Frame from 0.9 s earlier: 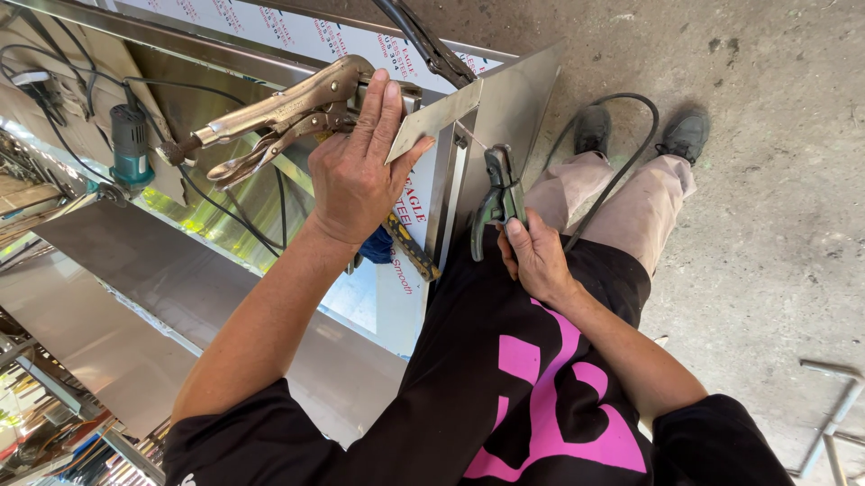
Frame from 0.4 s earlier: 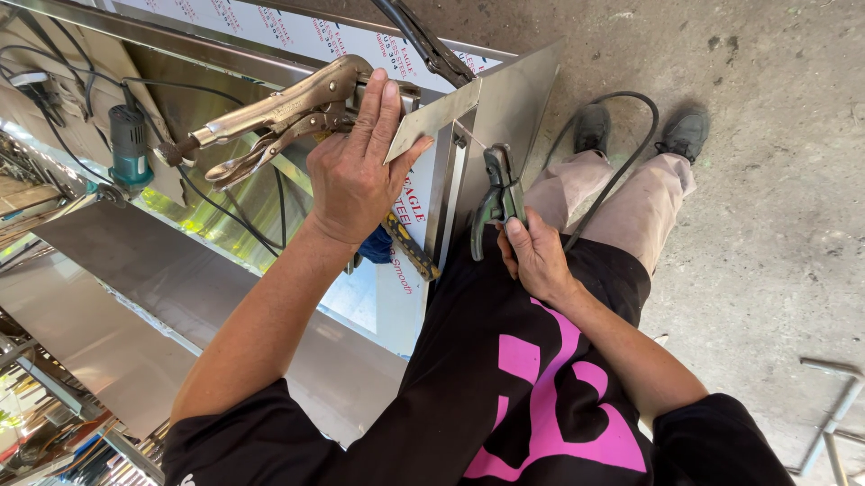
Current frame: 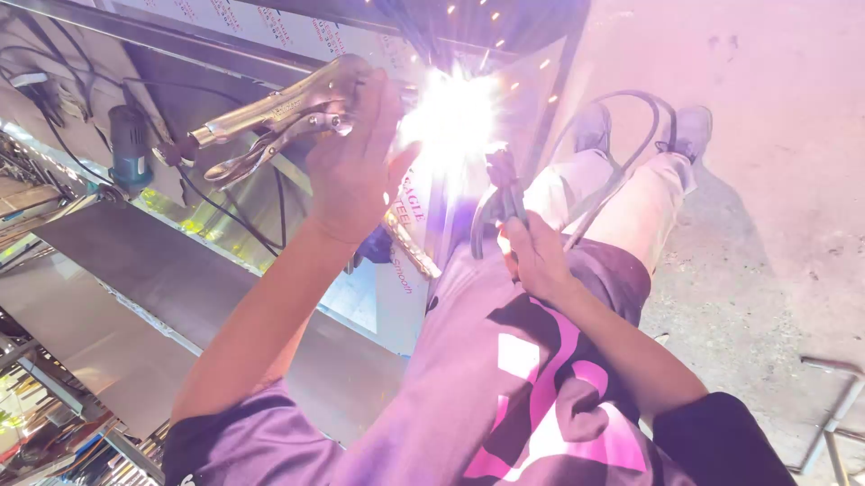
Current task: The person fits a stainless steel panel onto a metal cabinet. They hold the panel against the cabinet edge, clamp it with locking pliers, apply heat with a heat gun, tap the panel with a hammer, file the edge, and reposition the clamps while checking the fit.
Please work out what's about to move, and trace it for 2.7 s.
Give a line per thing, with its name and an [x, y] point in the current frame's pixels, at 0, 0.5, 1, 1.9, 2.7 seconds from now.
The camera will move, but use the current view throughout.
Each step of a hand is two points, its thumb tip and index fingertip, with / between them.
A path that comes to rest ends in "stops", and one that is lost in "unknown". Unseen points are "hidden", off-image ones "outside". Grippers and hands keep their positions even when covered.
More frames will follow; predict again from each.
green welding electrode holder with rod: [506, 200] [503, 200] [509, 198] [550, 229] [575, 253]
left hand: [420, 141]/[387, 91] [425, 140]/[388, 87] [425, 140]/[388, 87] [421, 140]/[385, 89] [447, 216]/[423, 195]
right hand: [512, 222]/[505, 231] [512, 222]/[499, 225] [516, 222]/[506, 228] [558, 255]/[545, 255] [579, 281]/[570, 281]

